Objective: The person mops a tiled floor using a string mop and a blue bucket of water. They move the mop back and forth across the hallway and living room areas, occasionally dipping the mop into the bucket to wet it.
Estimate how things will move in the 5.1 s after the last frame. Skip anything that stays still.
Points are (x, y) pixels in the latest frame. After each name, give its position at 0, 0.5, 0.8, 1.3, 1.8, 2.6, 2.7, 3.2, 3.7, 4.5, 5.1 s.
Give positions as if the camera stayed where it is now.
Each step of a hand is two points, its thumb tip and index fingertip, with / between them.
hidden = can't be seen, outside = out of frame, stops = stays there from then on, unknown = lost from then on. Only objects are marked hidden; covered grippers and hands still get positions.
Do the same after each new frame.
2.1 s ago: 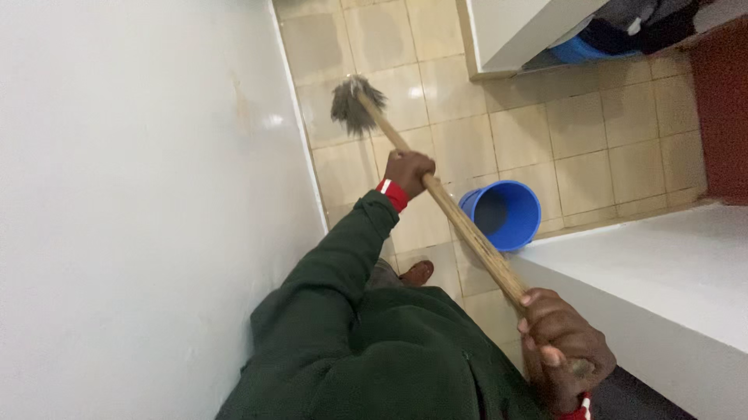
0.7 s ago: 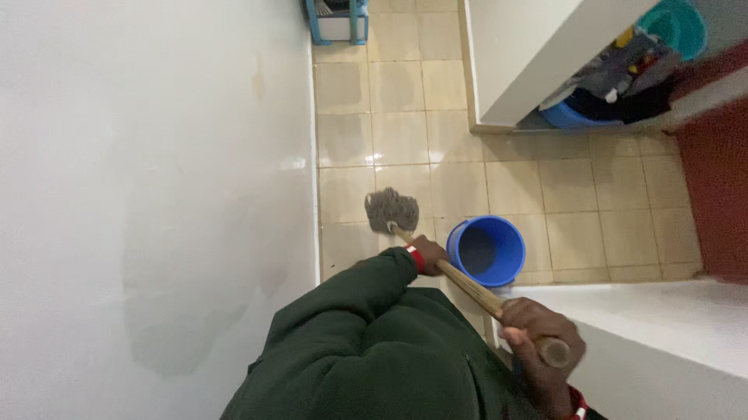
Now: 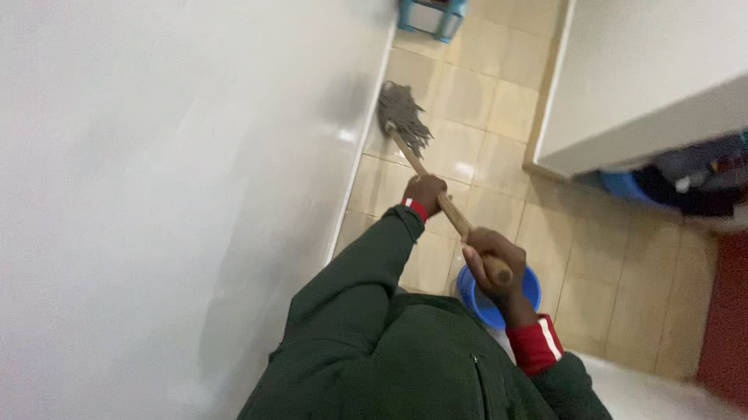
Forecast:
string mop with wooden handle: (442, 199) (466, 299) (454, 338) (410, 361) (442, 283) (458, 210) (461, 218) (531, 317) (540, 357) (474, 309) outside
left hand: (448, 198)/(441, 196) (469, 275)/(452, 275) (449, 328)/(438, 320) (394, 352)/(392, 350) (432, 275)/(437, 264) (473, 247)/(473, 219) (476, 264)/(480, 236) (501, 311)/(515, 290) (498, 347)/(509, 342) (447, 289)/(462, 288) outside
right hand: (466, 248)/(472, 248) (577, 368)/(578, 362) (551, 340)/(554, 339) (476, 336)/(484, 331) (590, 332)/(596, 315) (489, 282)/(501, 283) (491, 293)/(502, 294) (589, 413)/(605, 413) outside (481, 398)/(488, 408) outside

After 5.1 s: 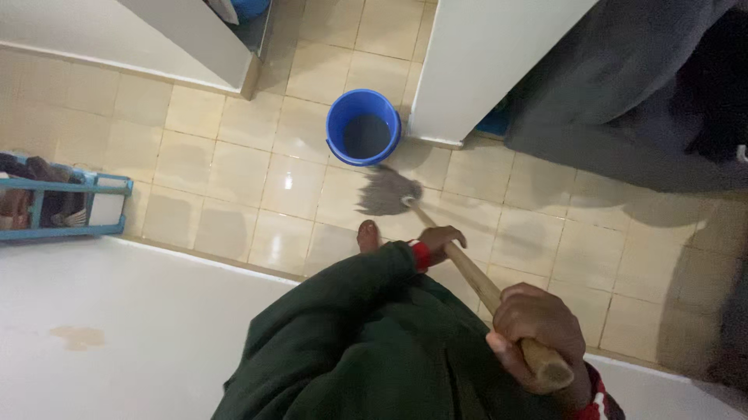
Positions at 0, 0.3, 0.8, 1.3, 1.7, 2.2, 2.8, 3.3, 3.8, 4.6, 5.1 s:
string mop with wooden handle: (456, 253) (473, 265) (362, 219) (282, 188) (306, 174) (323, 147) (330, 86) (337, 70) (345, 68) (355, 73) (358, 85)
left hand: (457, 253)/(462, 244) (481, 271)/(478, 264) (387, 232)/(382, 228) (306, 187)/(302, 189) (326, 174)/(320, 175) (328, 155)/(326, 149) (347, 102)/(341, 95) (368, 89)/(367, 85) (369, 84)/(367, 82) (378, 96)/(376, 94) (384, 107)/(382, 102)
right hand: (487, 329)/(504, 334) (457, 343)/(481, 334) (390, 229)/(402, 240) (274, 211)/(278, 205) (291, 181)/(303, 187) (346, 149)/(370, 150) (346, 47)/(352, 64) (340, 38)/(348, 61) (354, 41)/(356, 48) (350, 45)/(357, 57) (345, 47)/(353, 61)

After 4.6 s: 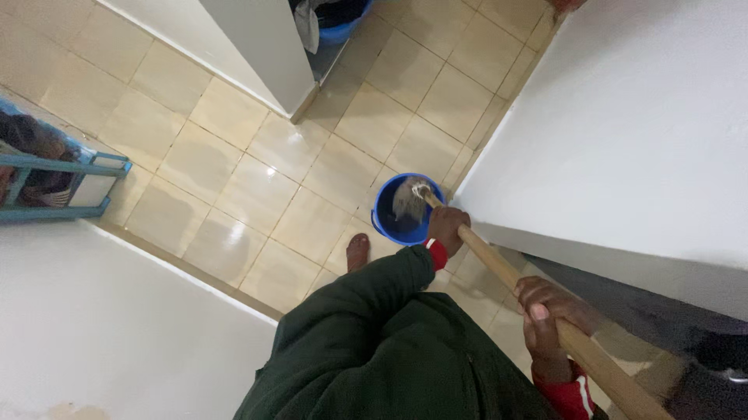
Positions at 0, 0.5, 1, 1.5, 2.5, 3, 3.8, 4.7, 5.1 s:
string mop with wooden handle: (476, 243) (473, 254) (474, 267) (475, 263) (472, 258) (465, 260) (410, 237) (402, 327) (380, 309)
left hand: (464, 232)/(465, 231) (464, 242)/(465, 238) (460, 255)/(463, 252) (459, 253)/(460, 253) (463, 246)/(463, 241) (461, 247)/(458, 241) (419, 235)/(416, 228) (402, 310)/(406, 299) (376, 278)/(385, 272)
right hand: (537, 304)/(535, 312) (532, 305)/(531, 316) (532, 305)/(532, 319) (531, 303)/(528, 314) (527, 322)/(524, 333) (532, 335)/(528, 346) (457, 317)/(461, 317) (481, 413)/(481, 419) outside

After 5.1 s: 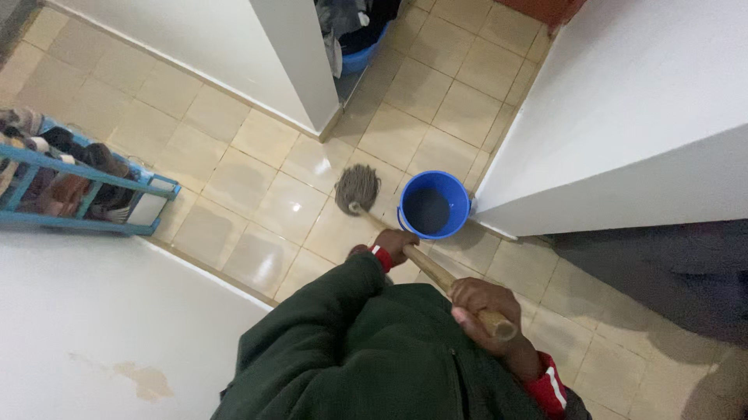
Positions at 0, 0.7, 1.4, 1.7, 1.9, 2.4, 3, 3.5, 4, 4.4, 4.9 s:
string mop with wooden handle: (417, 257) (356, 154) (341, 136) (359, 85) (374, 57) (400, 7) outside (377, 83) (342, 133) (390, 93) (443, 48)
left hand: (410, 251)/(417, 244) (380, 163)/(372, 164) (369, 167)/(364, 161) (383, 120)/(376, 117) (391, 86)/(384, 86) (392, 63)/(403, 36) (382, 56)/(399, 44) (377, 138)/(392, 136) (341, 186)/(346, 182) (390, 144)/(391, 142) (436, 82)/(448, 78)
right hand: (455, 311)/(467, 318) (367, 156)/(371, 168) (329, 108)/(349, 114) (338, 70)/(358, 69) (348, 53)/(367, 52) (374, 32)/(382, 29) outside (337, 13)/(343, 14) (301, 43)/(309, 56) (359, 11)/(362, 27) (410, 29)/(417, 31)

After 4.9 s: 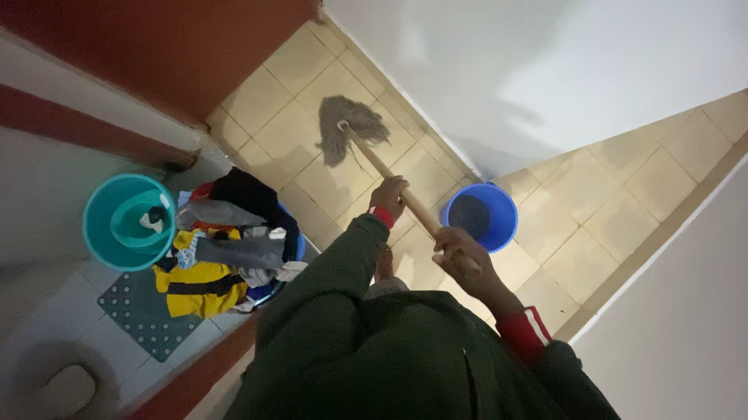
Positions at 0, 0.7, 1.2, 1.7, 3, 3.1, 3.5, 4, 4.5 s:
string mop with wooden handle: (408, 197) (448, 220) (460, 231) (459, 162) (443, 89) (431, 82) (386, 55) (361, 32) (452, 62)
left hand: (402, 197)/(406, 184) (464, 225)/(466, 219) (468, 239)/(470, 234) (451, 164)/(453, 159) (448, 117)/(447, 111) (439, 106)/(437, 103) (388, 78)/(390, 73) (399, 79)/(398, 72) (446, 94)/(443, 92)
right hand: (432, 257)/(444, 255) (465, 273)/(477, 275) (447, 296)/(466, 287) (482, 219)/(497, 212) (478, 88)/(488, 83) (459, 85)/(470, 71) (406, 75)/(409, 57) (409, 70)/(414, 64) (513, 29)/(525, 35)

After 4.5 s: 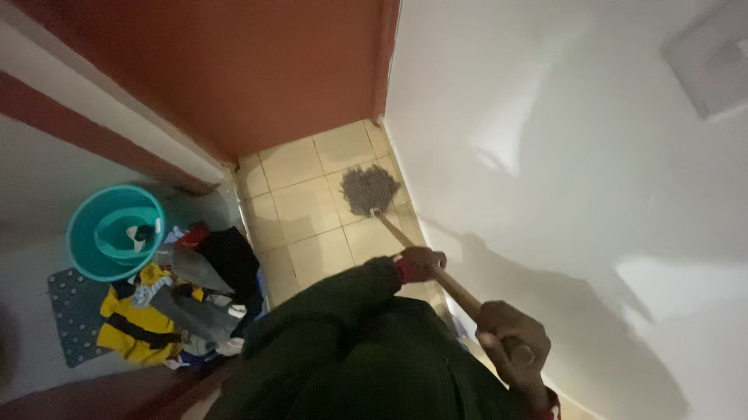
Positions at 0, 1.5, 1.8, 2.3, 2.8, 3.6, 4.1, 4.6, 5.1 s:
string mop with wooden handle: (442, 276) (344, 170) (316, 183) (368, 177) (366, 167) (304, 174) (352, 175) (375, 170) (328, 167)
left hand: (437, 275)/(435, 271) (348, 185)/(344, 184) (322, 189)/(315, 191) (382, 185)/(374, 183) (379, 177)/(374, 178) (314, 190)/(308, 192) (365, 184)/(357, 183) (384, 181)/(383, 177) (339, 187)/(335, 185)
right hand: (480, 333)/(490, 341) (397, 181)/(401, 181) (363, 208)/(362, 197) (407, 218)/(404, 202) (383, 213)/(382, 198) (339, 186)/(353, 190) (385, 220)/(382, 207) (380, 226)/(381, 224) (364, 173)/(363, 199)

